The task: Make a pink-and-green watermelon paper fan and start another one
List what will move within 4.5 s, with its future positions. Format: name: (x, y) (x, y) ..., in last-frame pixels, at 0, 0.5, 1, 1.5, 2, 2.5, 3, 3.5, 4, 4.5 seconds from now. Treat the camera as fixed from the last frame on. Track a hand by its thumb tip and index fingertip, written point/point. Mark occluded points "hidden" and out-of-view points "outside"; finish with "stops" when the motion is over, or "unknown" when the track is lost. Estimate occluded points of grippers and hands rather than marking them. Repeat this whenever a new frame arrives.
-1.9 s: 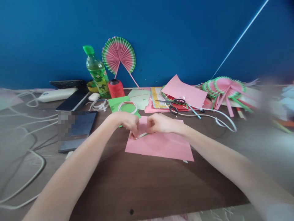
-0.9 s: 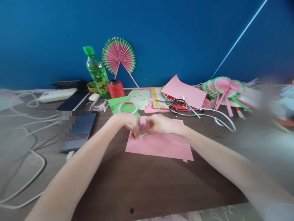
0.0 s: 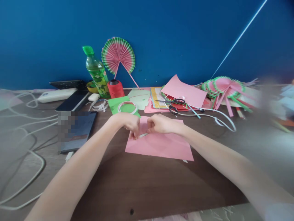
white tape roll: (127, 109) (127, 109) (127, 109) (127, 109) (130, 108) (128, 109) (141, 104) (143, 103) (145, 101) (146, 105)
long green paper strip: (143, 135) (145, 134) (147, 133) (147, 133) (146, 132) (150, 130) stops
green paper sheet: (121, 107) (121, 107) (121, 107) (121, 107) (121, 107) (121, 107) (131, 117) stops
left hand: (138, 139)/(133, 140) (138, 139)/(133, 141) (138, 139)/(133, 140) (138, 140)/(130, 140) (135, 116)/(131, 120) (125, 117)/(125, 116) (143, 108)/(141, 107) (145, 111)/(145, 104) (147, 110)/(145, 104) (148, 112)/(148, 109)
right hand: (149, 132)/(151, 131) (150, 133)/(153, 130) (154, 132)/(157, 128) (156, 131)/(157, 129) (149, 131)/(156, 128) (149, 120)/(152, 124) (153, 108)/(145, 99) (153, 107)/(145, 98) (152, 107)/(149, 98) (151, 104)/(154, 99)

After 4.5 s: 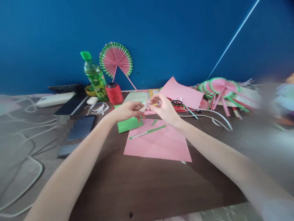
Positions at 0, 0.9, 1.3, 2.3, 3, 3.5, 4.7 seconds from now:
left hand: (145, 115)/(146, 111) (149, 109)/(146, 105) (146, 105)/(145, 103) (147, 104)/(145, 104) (145, 101)/(142, 100) (141, 100)/(135, 97) (147, 109)/(149, 97)
right hand: (149, 107)/(151, 102) (150, 103)/(150, 100) (153, 101)/(151, 98) (148, 106)/(150, 106) (148, 106)/(150, 108) (145, 110)/(148, 113) (149, 105)/(151, 102)

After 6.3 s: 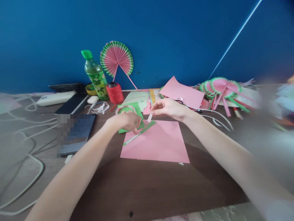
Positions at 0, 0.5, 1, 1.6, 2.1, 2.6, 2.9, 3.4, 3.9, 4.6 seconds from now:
long green paper strip: (139, 133) (139, 134) (138, 135) (138, 135) (138, 135) (139, 135) (139, 135) (139, 135) (129, 138) (136, 134)
short white tape piece: (150, 117) (146, 124) (146, 129) (146, 129) (146, 130) (146, 130) (146, 129) (147, 129) (138, 133) (138, 133)
left hand: (139, 135)/(137, 129) (140, 134)/(136, 130) (140, 135)/(136, 131) (140, 134)/(136, 131) (145, 130)/(137, 131) (145, 132)/(138, 131) (145, 132)/(138, 131) (144, 133)/(137, 131) (134, 136)/(137, 134) (143, 133)/(143, 130)
right hand: (150, 114)/(151, 112) (148, 123)/(150, 120) (150, 127)/(151, 125) (151, 127)/(151, 126) (151, 127)/(151, 126) (153, 126)/(151, 125) (152, 125)/(151, 124) (153, 124)/(154, 122) (151, 126)/(150, 124) (155, 128)/(153, 128)

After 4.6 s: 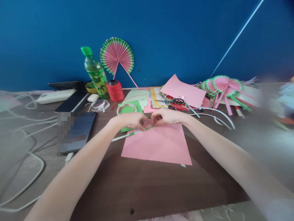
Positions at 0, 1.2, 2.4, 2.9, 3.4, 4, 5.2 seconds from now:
white tape roll: (126, 109) (129, 111) (146, 104) (147, 104) (147, 105) (149, 105) (146, 106)
left hand: (144, 131)/(143, 129) (129, 119)/(130, 115) unknown
right hand: (156, 126)/(153, 126) (153, 112)/(152, 113) (155, 101)/(150, 97) (153, 100)/(155, 101) (154, 100)/(156, 101) (152, 101)/(154, 102) (155, 97)/(153, 102)

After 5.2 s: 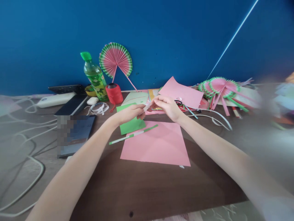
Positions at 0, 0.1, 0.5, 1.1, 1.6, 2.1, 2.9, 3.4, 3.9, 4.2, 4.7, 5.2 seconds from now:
white tape roll: (144, 109) (144, 109) (144, 109) (138, 107) (134, 109) (129, 112) stops
short white tape piece: hidden hidden hidden (149, 108) (148, 117) (151, 124) (150, 126) (150, 121) (149, 127) (149, 129) (150, 124) (149, 127)
left hand: (144, 111)/(143, 117) (144, 111)/(144, 117) (144, 110)/(145, 115) (139, 108)/(135, 116) (143, 119)/(142, 118) (146, 128)/(145, 127) (147, 129)/(145, 128) (148, 129)/(146, 127) (144, 128)/(145, 129) (144, 128)/(145, 128) (148, 129)/(145, 128) (147, 128)/(145, 127)
right hand: (153, 100)/(151, 105) (153, 100)/(152, 105) (149, 106)/(154, 107) (149, 106)/(151, 108) (148, 115)/(154, 115) (151, 122)/(157, 122) (149, 124)/(157, 124) (151, 118)/(155, 120) (150, 124)/(154, 126) (149, 125)/(154, 127) (152, 121)/(158, 125) (148, 124)/(155, 127)

